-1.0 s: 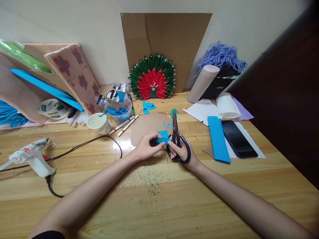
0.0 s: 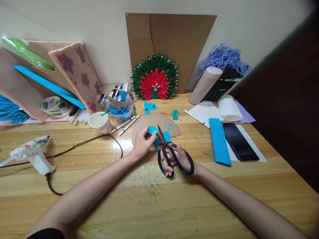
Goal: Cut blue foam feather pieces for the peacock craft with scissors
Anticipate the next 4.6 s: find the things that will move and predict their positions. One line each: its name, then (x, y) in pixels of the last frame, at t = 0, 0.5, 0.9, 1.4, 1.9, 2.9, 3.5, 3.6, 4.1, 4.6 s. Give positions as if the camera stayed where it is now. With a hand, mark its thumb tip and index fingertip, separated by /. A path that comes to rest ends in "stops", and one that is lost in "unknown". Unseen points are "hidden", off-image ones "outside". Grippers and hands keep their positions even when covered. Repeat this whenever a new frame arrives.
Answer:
black-handled scissors: (167, 147) (167, 148) (166, 149) (166, 149) (176, 139) (171, 108) (179, 130) (179, 130) (180, 132) (174, 137)
small blue foam feather piece: (153, 131) (154, 132) (152, 130) (150, 128) (165, 144) hidden hidden hidden hidden hidden
folded blue foam strip: (164, 138) (164, 138) (164, 138) (164, 138) (164, 138) (160, 138) (159, 128) (159, 128) (166, 134) (158, 127)
left hand: (157, 132)/(154, 137) (158, 132)/(155, 138) (155, 129)/(153, 137) (152, 128)/(148, 137) (167, 145)/(157, 151) (159, 138)/(155, 133) (155, 129)/(153, 135) (154, 128)/(153, 136) (164, 138)/(159, 144) (163, 132)/(158, 133)
right hand: (179, 143)/(163, 159) (180, 147)/(163, 159) (175, 150)/(165, 159) (169, 150)/(164, 160) (166, 142)/(168, 142) (163, 110)/(167, 113) (189, 128)/(171, 138) (191, 128)/(171, 137) (170, 136)/(175, 141) (181, 133)/(167, 145)

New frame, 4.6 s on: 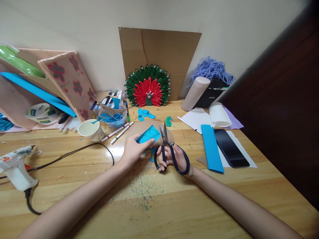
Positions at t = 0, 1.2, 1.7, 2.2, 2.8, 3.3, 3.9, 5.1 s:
black-handled scissors: (166, 145) (164, 149) (164, 149) (164, 150) (164, 151) (163, 154) (162, 155) (165, 149)
folded blue foam strip: (149, 135) (144, 133) (145, 132) (143, 131) (144, 132) (142, 134) (143, 138) hidden
left hand: (155, 139)/(151, 141) (150, 134)/(141, 128) (149, 134)/(141, 126) (145, 131)/(139, 126) (146, 132)/(139, 125) (146, 131)/(142, 139) (148, 135)/(146, 136) unknown
right hand: (172, 141)/(160, 154) (173, 152)/(162, 161) (176, 151)/(162, 161) (174, 155)/(162, 162) (173, 155)/(161, 162) (171, 158)/(160, 166) (171, 156)/(159, 167) (180, 145)/(161, 161)

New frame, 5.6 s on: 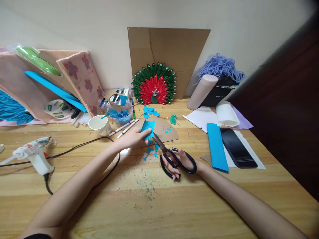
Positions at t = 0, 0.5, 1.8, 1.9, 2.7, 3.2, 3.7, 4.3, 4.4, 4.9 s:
folded blue foam strip: (148, 128) (149, 129) (154, 126) (154, 126) (153, 126) (153, 127) (153, 126) (154, 126) (156, 127) (158, 128)
right hand: (182, 148)/(167, 166) (179, 149)/(167, 166) (181, 151)/(166, 162) (183, 151)/(166, 163) (184, 148)/(166, 163) (182, 149)/(165, 162) (179, 151)/(166, 162) (179, 153)/(165, 162) (182, 152)/(166, 163) (176, 153)/(165, 162)

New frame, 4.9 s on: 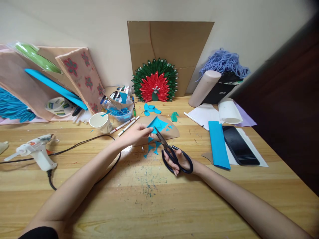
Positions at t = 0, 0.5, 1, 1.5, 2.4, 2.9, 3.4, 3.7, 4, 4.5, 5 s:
black-handled scissors: (167, 147) (167, 147) (168, 148) (167, 148) (167, 148) (172, 143) (174, 140) (168, 146) (166, 149) stops
folded blue foam strip: (158, 125) (161, 128) (159, 127) (160, 130) (155, 137) stops
small blue foam feather piece: hidden hidden hidden hidden (155, 133) (165, 161) (161, 142) (151, 132) stops
left hand: (155, 129)/(152, 138) (155, 129)/(148, 137) (155, 126)/(149, 135) (156, 129)/(153, 138) (154, 131)/(151, 137) (168, 157)/(164, 167) (164, 141)/(160, 148) (154, 130)/(152, 137) (152, 130)/(152, 137) (154, 132)/(153, 139) (155, 132)/(152, 139)
right hand: (177, 150)/(166, 159) (182, 148)/(166, 160) (177, 150)/(165, 158) (177, 150)/(166, 159) (175, 151)/(165, 160) (163, 152)/(165, 150) (176, 139)/(167, 148) (183, 147)/(164, 158) (181, 153)/(164, 162) (176, 156)/(164, 161) (177, 156)/(166, 161)

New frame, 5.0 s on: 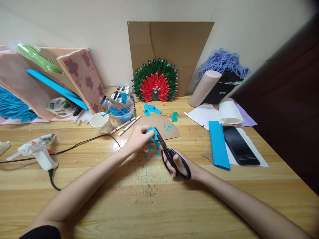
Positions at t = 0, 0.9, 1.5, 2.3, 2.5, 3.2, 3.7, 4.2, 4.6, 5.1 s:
black-handled scissors: (166, 150) (177, 134) (181, 132) (172, 137) stops
folded blue foam strip: (154, 138) (154, 138) (154, 138) (154, 112) (158, 114) (162, 120) (161, 120) (161, 120) (161, 118) (163, 120)
small blue foam feather piece: (152, 132) (156, 132) (148, 113) hidden hidden hidden hidden hidden hidden hidden
left hand: (155, 132)/(153, 139) (159, 130)/(152, 139) (152, 115)/(150, 113) (157, 114)/(152, 123) (160, 117)/(155, 124) (163, 125)/(160, 129) (161, 125)/(159, 129) (162, 125)/(158, 129) (161, 121)/(156, 128) (164, 123)/(158, 131)
right hand: (177, 156)/(166, 161) (188, 131)/(171, 145) (190, 127)/(175, 140) (185, 133)/(166, 148) (185, 133)/(167, 149) (184, 139)/(168, 151) (188, 138)/(168, 151) (183, 141)/(169, 151) (181, 142)/(170, 151) (188, 140)/(169, 150)

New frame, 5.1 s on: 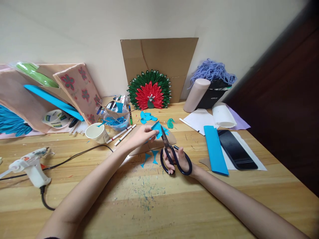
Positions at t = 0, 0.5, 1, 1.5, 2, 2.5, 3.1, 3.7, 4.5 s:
black-handled scissors: (167, 146) (168, 148) (167, 146) (168, 147) (167, 147) (167, 148) (168, 148) (175, 142) (175, 141)
folded blue foam strip: (157, 129) (157, 128) (158, 130) (157, 130) (158, 133) (158, 134) (158, 134) (164, 140) (167, 138)
left hand: (159, 131)/(154, 140) (159, 130)/(153, 138) (160, 132)/(155, 140) (160, 131)/(152, 138) (160, 127)/(152, 136) (160, 127)/(152, 136) (161, 128)/(152, 136) (169, 139)/(164, 139) (171, 140)/(170, 142)
right hand: (183, 147)/(166, 159) (176, 150)/(165, 158) (182, 149)/(165, 159) (175, 150)/(166, 158) (181, 149)/(165, 159) (176, 150)/(165, 159) (175, 149)/(166, 157) (167, 143)/(169, 151) (166, 144)/(168, 146)

